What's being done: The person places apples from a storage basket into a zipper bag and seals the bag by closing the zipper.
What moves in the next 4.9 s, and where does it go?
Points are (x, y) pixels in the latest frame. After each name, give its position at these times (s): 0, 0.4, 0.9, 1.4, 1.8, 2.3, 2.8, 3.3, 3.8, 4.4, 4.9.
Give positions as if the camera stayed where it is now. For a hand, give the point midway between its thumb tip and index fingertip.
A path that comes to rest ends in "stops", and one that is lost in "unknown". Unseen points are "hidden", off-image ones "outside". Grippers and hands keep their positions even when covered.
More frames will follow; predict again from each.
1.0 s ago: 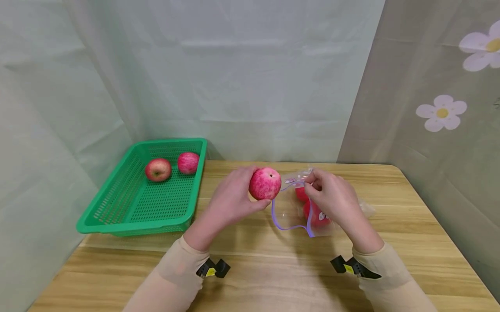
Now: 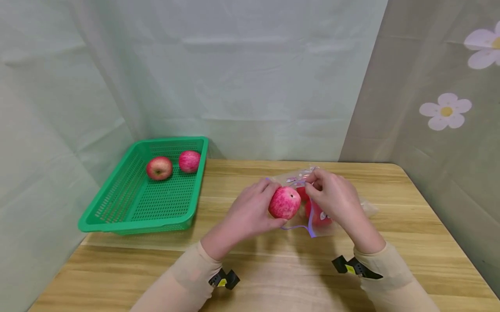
mottled pink apple: (285, 203) (290, 210) (296, 205) (299, 201) (299, 204) (300, 206) (302, 201) (302, 196) stops
left hand: (275, 206) (280, 211) (286, 204) (287, 204) (289, 206) (285, 209) (288, 214) (284, 210) (282, 214) (276, 204) (264, 198)

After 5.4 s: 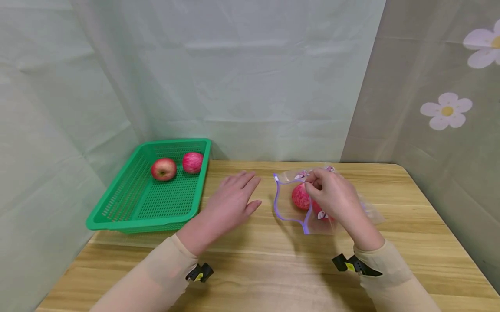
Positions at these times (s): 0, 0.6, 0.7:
left hand: (251, 191) (234, 185) (231, 184)

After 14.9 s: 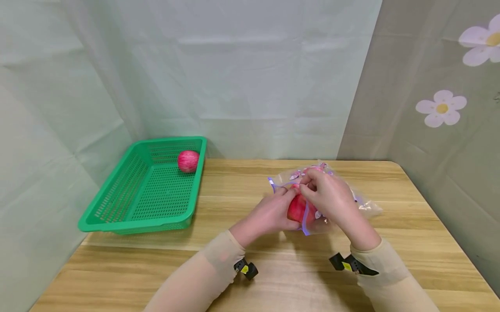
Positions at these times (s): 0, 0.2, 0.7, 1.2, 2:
smooth red apple: (301, 209) (301, 211) (301, 212) (303, 210) (297, 195)

